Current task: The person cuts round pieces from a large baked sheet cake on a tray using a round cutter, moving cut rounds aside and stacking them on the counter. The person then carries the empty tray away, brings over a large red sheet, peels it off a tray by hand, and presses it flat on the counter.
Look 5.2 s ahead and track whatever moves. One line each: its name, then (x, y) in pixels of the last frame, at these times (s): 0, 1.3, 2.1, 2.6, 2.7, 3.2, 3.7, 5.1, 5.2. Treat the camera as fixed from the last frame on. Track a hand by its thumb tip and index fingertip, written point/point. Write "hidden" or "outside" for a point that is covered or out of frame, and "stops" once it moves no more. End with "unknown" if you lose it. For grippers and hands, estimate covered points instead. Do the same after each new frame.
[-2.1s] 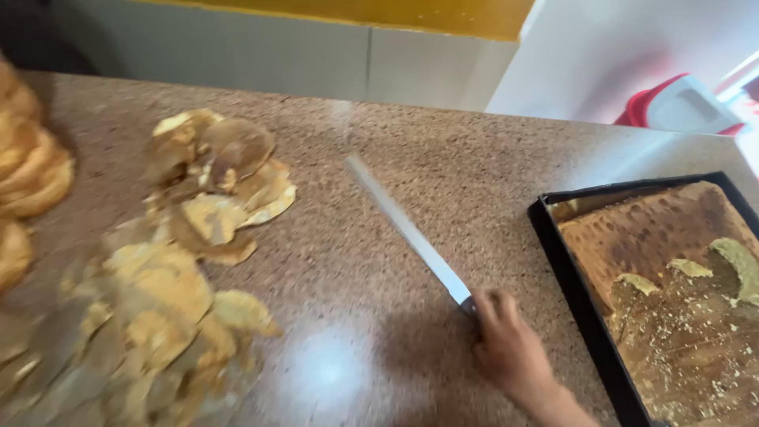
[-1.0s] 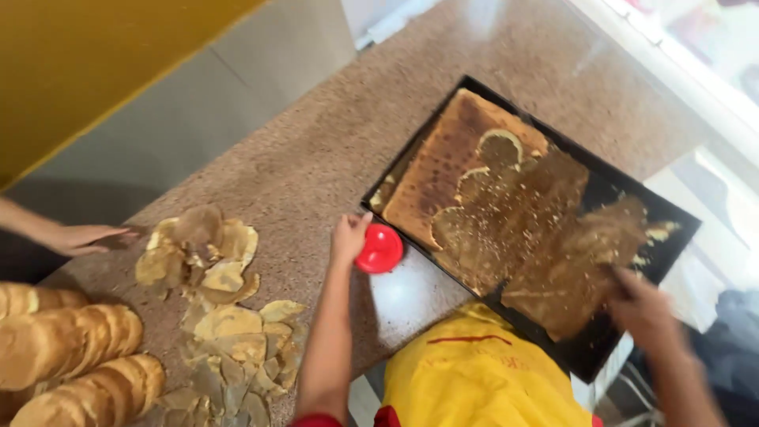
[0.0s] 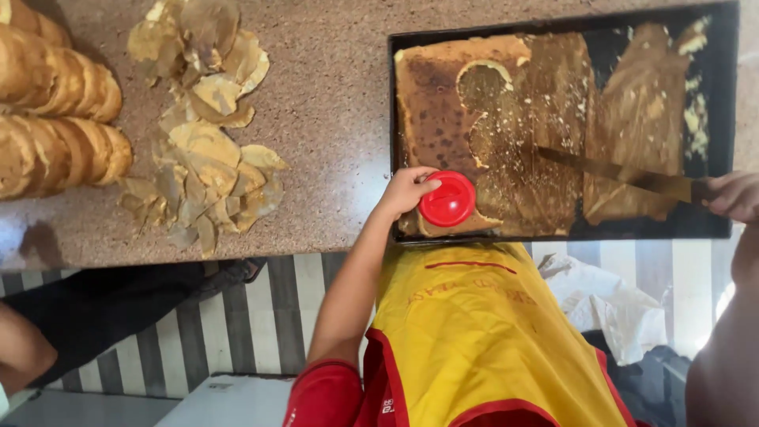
long serrated knife: (646, 180) (552, 206) (508, 166) (482, 160) (539, 167) (484, 170) (445, 146) (384, 263) (391, 245)
red round lid cutter: (447, 198) (456, 181) (431, 170) (427, 174) (425, 175) (417, 179) (410, 180) (424, 175) (419, 167)
left hand: (439, 184)/(441, 175) (467, 222)/(466, 196) (466, 221)/(466, 196) (469, 225)/(468, 201) (468, 225)/(467, 201) (468, 223)/(467, 199) (467, 220)/(468, 193) (491, 226)/(485, 186) (483, 217)/(481, 183)
right hand: outside/(732, 223) (648, 216)/(631, 220) (602, 164)/(568, 175) (554, 171)/(526, 180) (545, 179)/(518, 189) (519, 213)/(467, 204) (438, 142)/(421, 151) (376, 281)/(384, 262) (379, 271)/(384, 256)

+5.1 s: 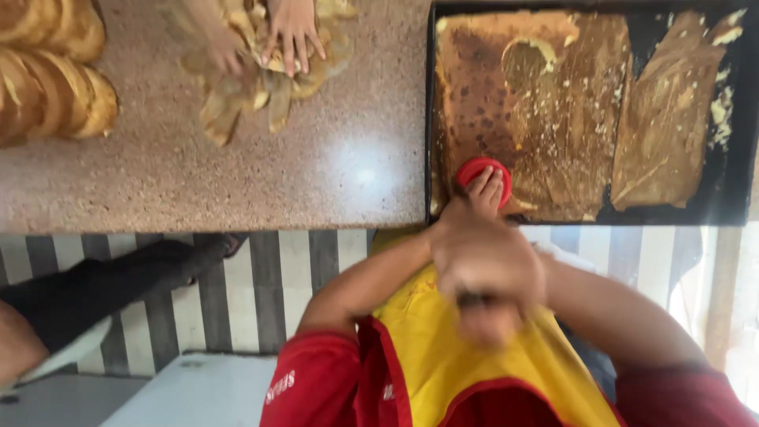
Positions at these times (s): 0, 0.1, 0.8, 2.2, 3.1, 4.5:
long serrated knife: (472, 297) (483, 278) (505, 217) (529, 236) (532, 242) (595, 253)
red round lid cutter: (483, 183) (485, 176) (500, 174) stops
left hand: (504, 226)/(502, 183) (499, 216)/(501, 181) (487, 183)/(516, 178) (483, 183)/(512, 185) stops
right hand: (472, 321)/(463, 290) (479, 311)/(464, 284) (577, 348)/(509, 276) (626, 376)/(566, 339) (648, 389)/(572, 365) (726, 365)/(637, 332)

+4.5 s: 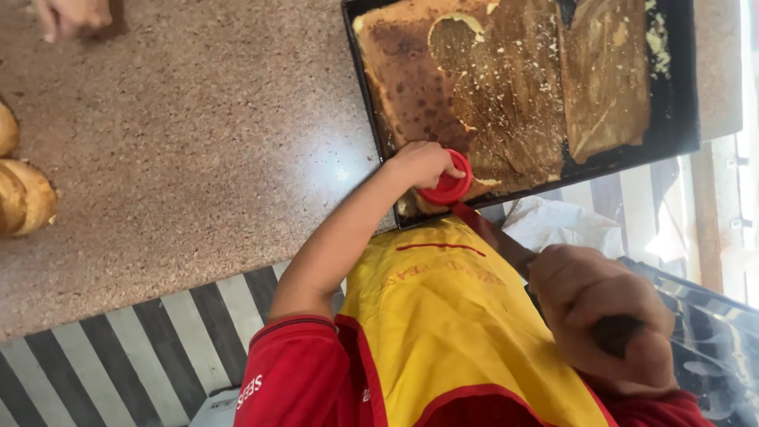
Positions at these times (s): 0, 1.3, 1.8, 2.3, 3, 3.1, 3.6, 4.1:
long serrated knife: (512, 250) (564, 213) (595, 249) (577, 256) (589, 253) (591, 255) (589, 237) (588, 232)
red round lid cutter: (444, 177) (443, 175) (425, 182) (410, 107) (410, 107) (410, 107) (410, 124) (412, 123)
round cake piece: hidden hidden hidden (414, 185) (244, 187) (237, 177) stops
left hand: (430, 178)/(463, 178) (431, 182)/(456, 181) (425, 189)/(442, 170) (441, 198)/(442, 189) (233, 177)/(186, 173) (297, 138)/(249, 117) (414, 162)/(408, 99) (419, 157)/(412, 96)
right hand: (640, 337)/(568, 316) (736, 327)/(642, 295) outside/(694, 321) (735, 374)/(684, 329) (649, 304)/(678, 321) (633, 311)/(664, 338) (677, 296)/(685, 294) outside/(749, 344)

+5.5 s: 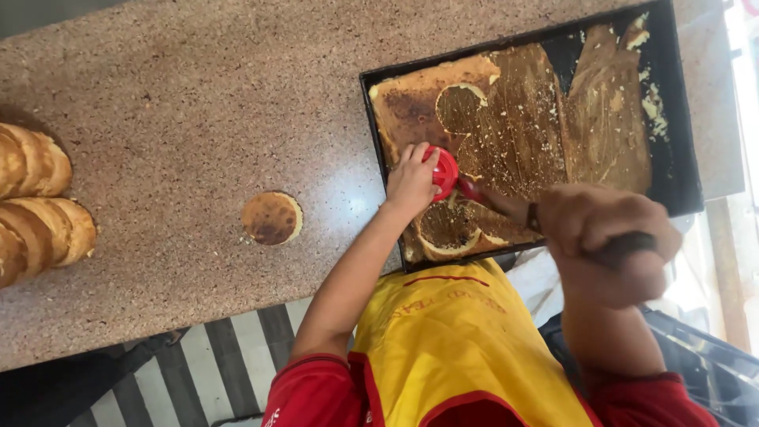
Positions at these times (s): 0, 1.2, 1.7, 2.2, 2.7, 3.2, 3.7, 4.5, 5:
long serrated knife: (516, 210) (494, 135) (505, 110) (434, 119) (417, 122) (365, 158) (382, 213) (430, 241) (441, 258)
red round lid cutter: (432, 173) (424, 164) (421, 160) (420, 165) (417, 159) (403, 157) (407, 148) (421, 155) (425, 162)
left hand: (436, 192)/(436, 150) (440, 185)/(427, 143) (433, 169)/(428, 150) (437, 177)/(432, 151) (437, 172)/(428, 148) (443, 174)/(435, 145) (449, 180)/(441, 147) (423, 159)/(435, 154) (424, 169)/(450, 156)
right hand: (654, 256)/(591, 242) (672, 107)/(580, 110) (587, 115)/(496, 114) (505, 144)/(425, 137) (444, 104)/(401, 121) (379, 171)/(379, 188) (381, 237)/(399, 219) (476, 280)/(429, 233) (473, 263)/(445, 243)

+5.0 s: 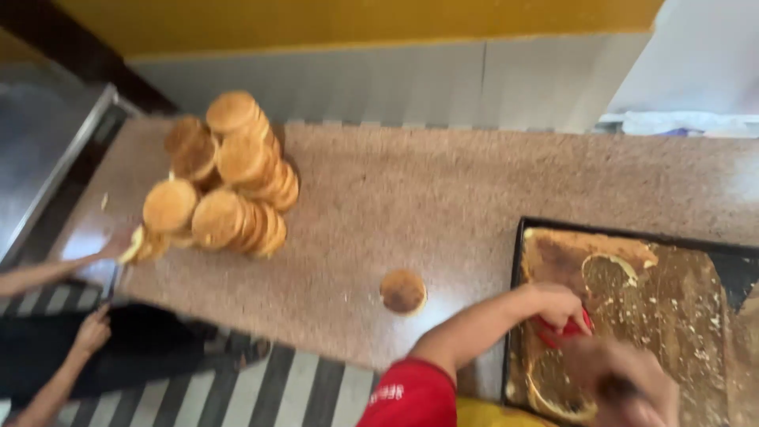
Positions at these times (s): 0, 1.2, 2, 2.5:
long serrated knife: (587, 365) (635, 353) outside outside
red round lid cutter: (563, 325) (565, 324) (558, 317) (550, 317)
left hand: (557, 333)/(588, 335) (566, 325)/(600, 329) (580, 350)/(597, 294) (594, 346)/(601, 296)
right hand: (622, 370)/(590, 362) (709, 425)/(635, 402) outside outside

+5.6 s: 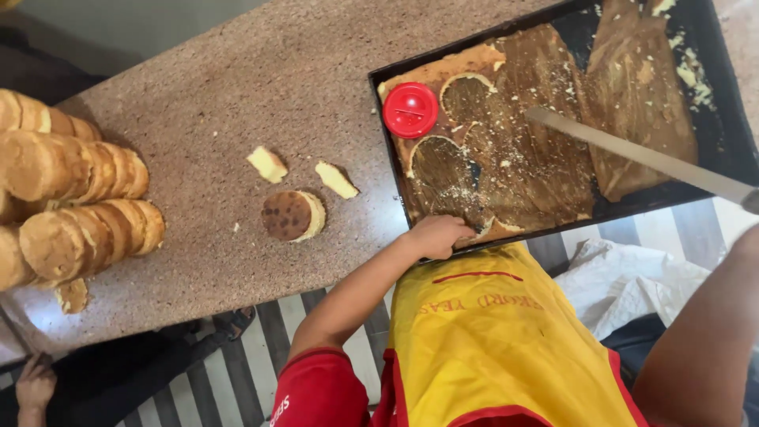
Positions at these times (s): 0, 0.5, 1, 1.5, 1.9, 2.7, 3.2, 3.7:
long serrated knife: hidden (575, 125) (575, 125) (575, 125) (575, 125) (575, 125) (575, 125) (636, 146)
red round lid cutter: (410, 110) (410, 110) (379, 118) (314, 89) stops
baked sheet cake: (427, 83) (427, 83) (427, 83) (391, 89) (561, 246) (531, 235) (513, 169) (513, 169)
long cake crust strip: (472, 235) (281, 124) (229, 110) stops
left hand: (446, 246)/(476, 233) (292, 148)/(294, 123) (365, 121)/(358, 101) (294, 123)/(279, 111) (364, 250)/(372, 240) unknown

